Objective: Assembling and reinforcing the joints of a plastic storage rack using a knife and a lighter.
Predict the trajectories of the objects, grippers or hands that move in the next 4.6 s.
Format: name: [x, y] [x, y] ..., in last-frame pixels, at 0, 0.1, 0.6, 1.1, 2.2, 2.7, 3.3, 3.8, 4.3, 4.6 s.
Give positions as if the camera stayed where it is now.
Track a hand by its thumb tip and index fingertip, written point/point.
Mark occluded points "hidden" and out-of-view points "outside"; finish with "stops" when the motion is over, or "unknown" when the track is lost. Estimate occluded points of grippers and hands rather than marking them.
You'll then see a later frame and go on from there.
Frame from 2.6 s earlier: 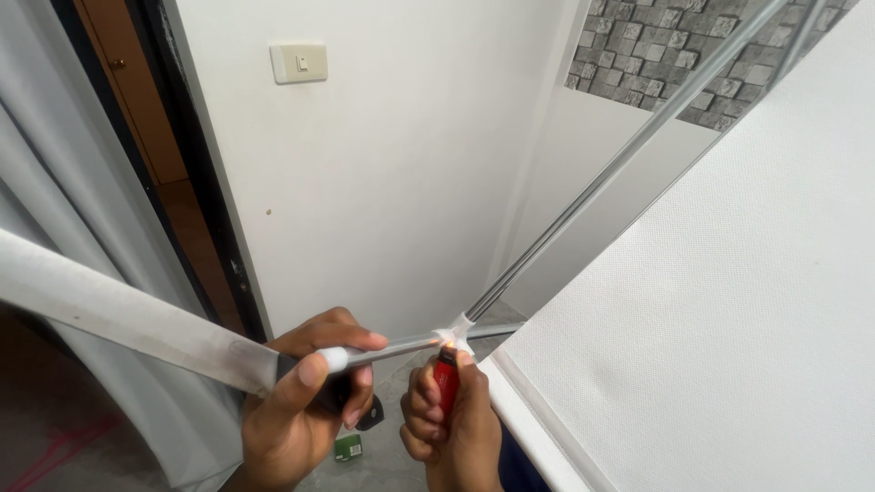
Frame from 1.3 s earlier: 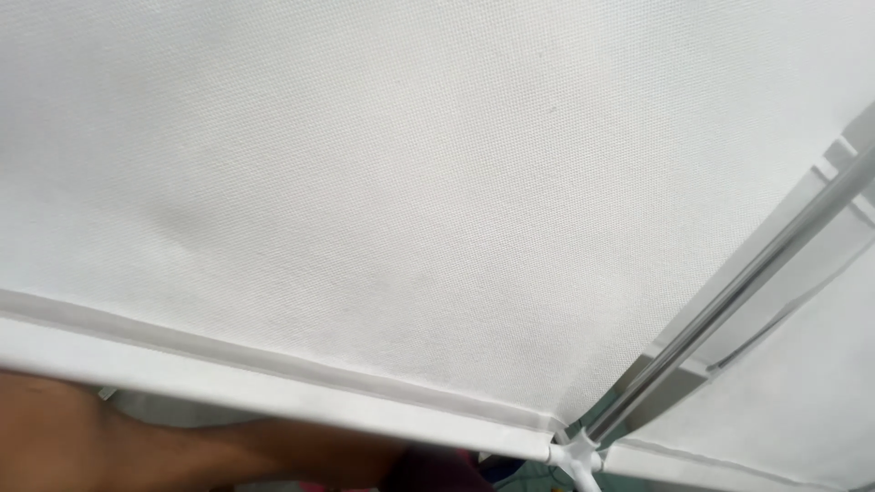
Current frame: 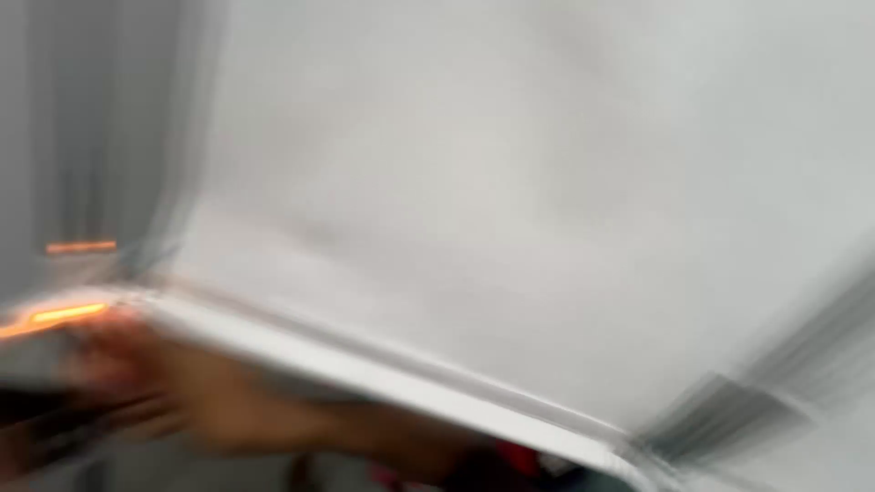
large knife with black handle: [27, 410] outside hidden hidden hidden hidden hidden hidden outside outside
red lighter: hidden [199, 358] [194, 367] [188, 376] [195, 380] [194, 381] [196, 383] [201, 370] [188, 375] [188, 368]
left hand: outside/[89, 488] outside outside outside outside outside outside outside outside outside
right hand: [173, 312]/[139, 349] [201, 331]/[165, 365] [208, 318]/[190, 391] [201, 324]/[190, 397] [202, 327]/[195, 400] [204, 327]/[192, 401] [207, 325]/[196, 400] [217, 323]/[206, 390] [197, 327]/[200, 392] [208, 321]/[195, 387]

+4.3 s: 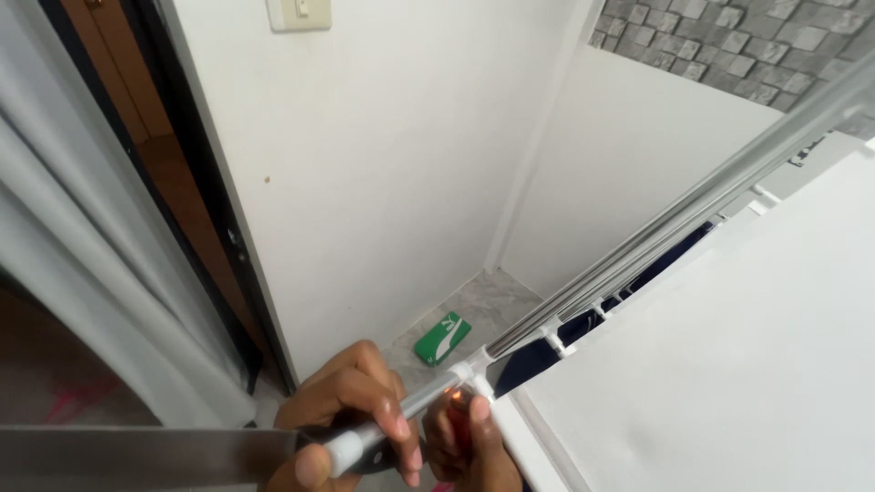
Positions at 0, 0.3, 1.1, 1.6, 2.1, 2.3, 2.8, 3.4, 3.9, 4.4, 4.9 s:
large knife with black handle: [198, 456] [200, 453] [190, 469] [189, 472] [187, 482] [205, 489] [193, 482] [183, 460] stops
left hand: [295, 438]/[396, 426] [298, 433]/[393, 424] [297, 449]/[356, 448] [292, 450]/[350, 449] [291, 448]/[349, 435] [335, 468]/[350, 435] [313, 452]/[338, 436] [311, 454]/[353, 431] [310, 457]/[356, 434] [317, 445]/[355, 433] [319, 466]/[357, 446]

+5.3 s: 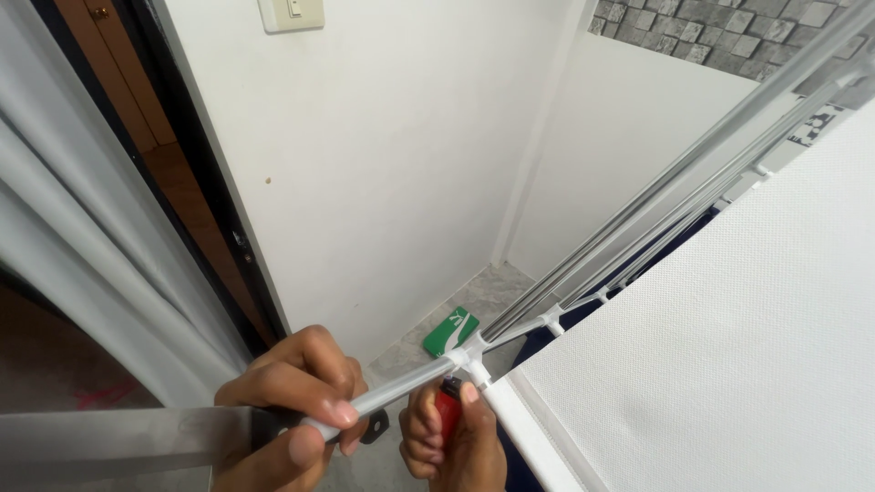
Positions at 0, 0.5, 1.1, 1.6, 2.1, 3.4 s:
large knife with black handle: [171, 437] [169, 438] [174, 438] [164, 441] [161, 443] [94, 455]
left hand: [316, 452]/[346, 436] [308, 440]/[351, 421] [314, 443]/[351, 433] [302, 432]/[349, 416] [298, 432]/[347, 416] [273, 442]/[331, 425]
right hand: [470, 378]/[441, 427] [469, 380]/[441, 427] [469, 377]/[440, 428] [473, 376]/[442, 425] [480, 373]/[446, 426] [488, 370]/[457, 425]

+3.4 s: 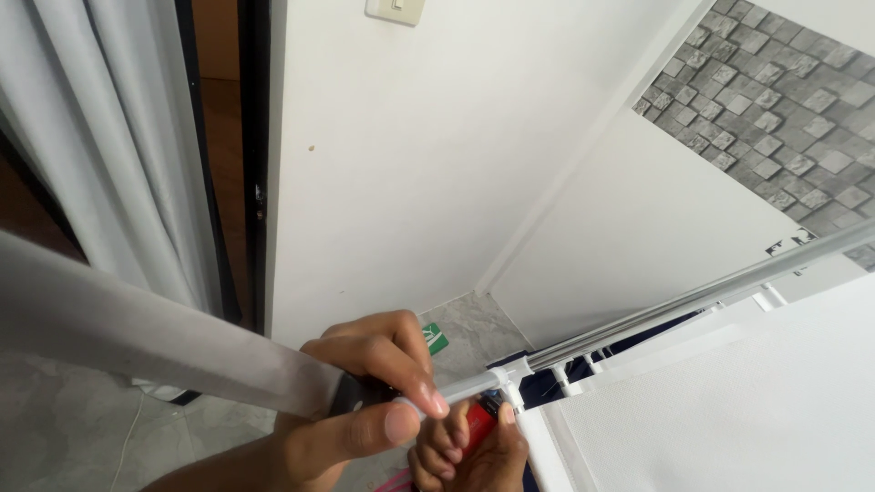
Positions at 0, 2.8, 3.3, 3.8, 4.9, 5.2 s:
large knife with black handle: [226, 362] hidden [503, 378] [489, 369] [449, 414] [457, 410]
red lighter: [479, 422] hidden [454, 471] [433, 460] outside [415, 478]
left hand: [399, 408]/[428, 408] [447, 453]/[440, 357] [476, 420]/[466, 375] [448, 423]/[424, 392] [453, 420]/[433, 386] [450, 423]/[427, 393]

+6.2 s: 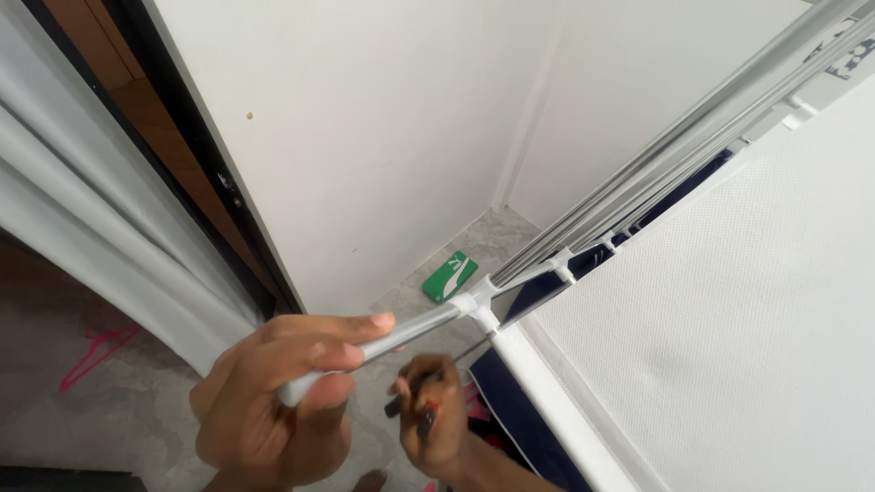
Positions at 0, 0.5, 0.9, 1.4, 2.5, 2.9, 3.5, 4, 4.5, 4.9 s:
large knife with black handle: [472, 350] [450, 325] [418, 367] [334, 312] [166, 327] [173, 331] [179, 323] [176, 328] [180, 320] [132, 284]
red lighter: [427, 418] [394, 394] [407, 432] [384, 395] [461, 344] [461, 336] [462, 341] [464, 340] [458, 342] [471, 335]
left hand: [337, 379]/[336, 347] [344, 369]/[344, 337] [331, 407]/[323, 324] [326, 427]/[338, 402] [332, 362]/[338, 320] [296, 364]/[329, 319] [290, 363]/[335, 320] [287, 360]/[330, 318] [299, 363]/[340, 320] [299, 373]/[344, 325]
right hand: [395, 378]/[410, 388] [388, 377]/[388, 355] [391, 413]/[394, 405] [361, 393]/[361, 345] [498, 316]/[450, 364] [495, 311]/[450, 358] [490, 307]/[454, 360] [490, 308]/[454, 360] [491, 317]/[447, 363] [506, 320]/[457, 353]

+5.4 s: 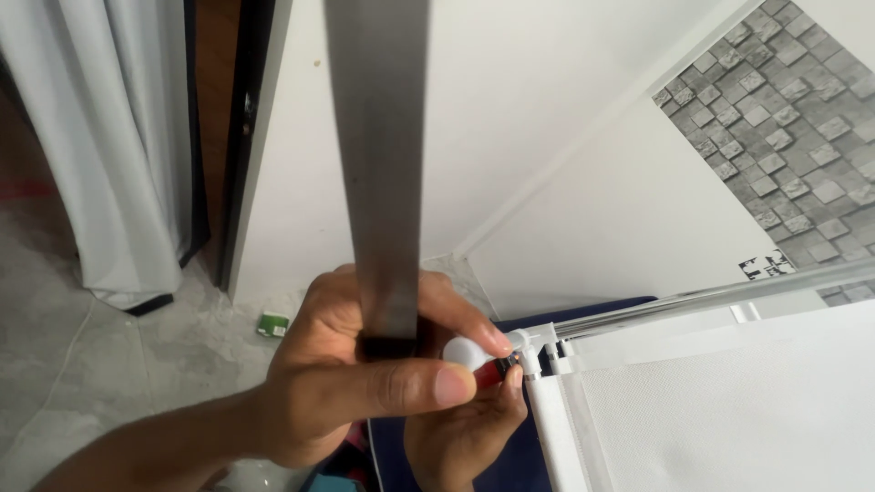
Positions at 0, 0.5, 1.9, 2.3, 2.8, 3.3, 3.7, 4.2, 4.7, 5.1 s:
large knife with black handle: [384, 219] [369, 214] [383, 263] [412, 288] [409, 292] [406, 295] [407, 289] [400, 278] stops
left hand: [450, 375]/[484, 356] [450, 368]/[476, 344] [452, 365]/[466, 339] [438, 352]/[458, 320] [433, 359]/[455, 325] [436, 361]/[456, 332] [439, 357]/[454, 333] stops
right hand: [525, 376]/[478, 334] [520, 372]/[468, 328] [533, 370]/[473, 383] [532, 357]/[475, 377] [526, 361]/[470, 384] [530, 362]/[475, 389] stops

